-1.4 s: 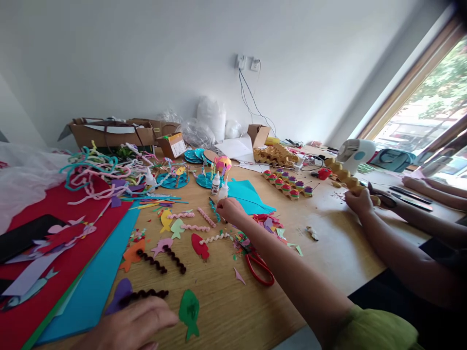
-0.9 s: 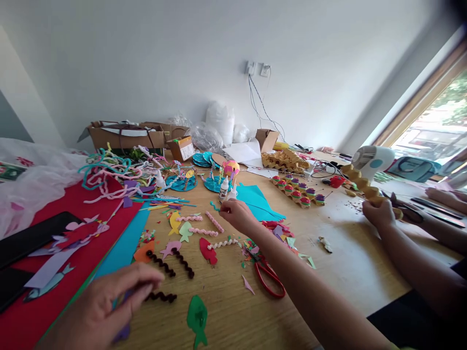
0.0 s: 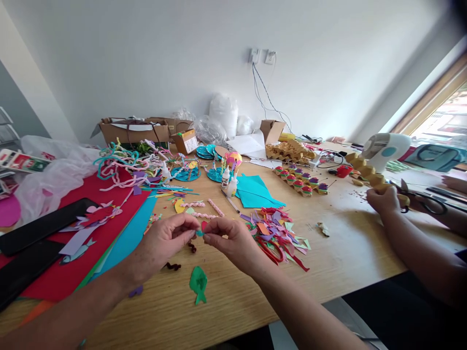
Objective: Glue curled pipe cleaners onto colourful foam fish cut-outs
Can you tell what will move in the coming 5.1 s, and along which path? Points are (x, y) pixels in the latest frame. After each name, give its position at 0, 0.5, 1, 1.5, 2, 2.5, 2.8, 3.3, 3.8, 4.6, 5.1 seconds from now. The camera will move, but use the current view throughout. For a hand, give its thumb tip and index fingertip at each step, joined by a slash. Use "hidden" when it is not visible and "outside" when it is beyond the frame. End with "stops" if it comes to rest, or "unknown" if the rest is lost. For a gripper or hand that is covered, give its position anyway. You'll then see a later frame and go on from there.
teal curled pipe cleaner: (201, 234) (201, 268) (206, 267) (206, 269) (207, 272) (207, 276) hidden hidden hidden hidden hidden
left hand: (197, 231)/(201, 231) (193, 262)/(199, 271) (195, 262)/(201, 272) (198, 266)/(205, 271) (199, 268)/(202, 278) (187, 271)/(202, 276) (181, 278)/(206, 275) (189, 283)/(207, 282) (190, 286)/(207, 283) (191, 287)/(206, 285) (179, 291)/(204, 285)
right hand: (203, 239)/(201, 241) (204, 271)/(198, 271) (209, 268)/(204, 272) (210, 269)/(205, 275) (212, 270)/(207, 277) (213, 271)/(208, 278) (210, 272)/(206, 278) (208, 273)/(206, 279) (208, 274)/(205, 279) stops

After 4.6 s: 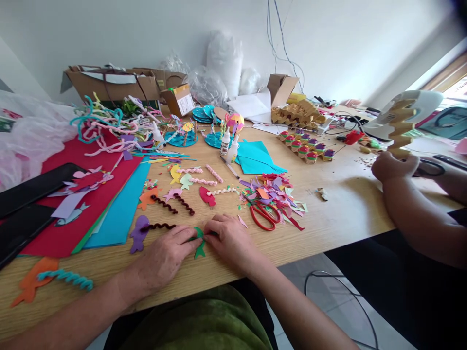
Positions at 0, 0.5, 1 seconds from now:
left hand: (191, 245)/(205, 243) (179, 248)/(203, 243) (190, 247)/(206, 245)

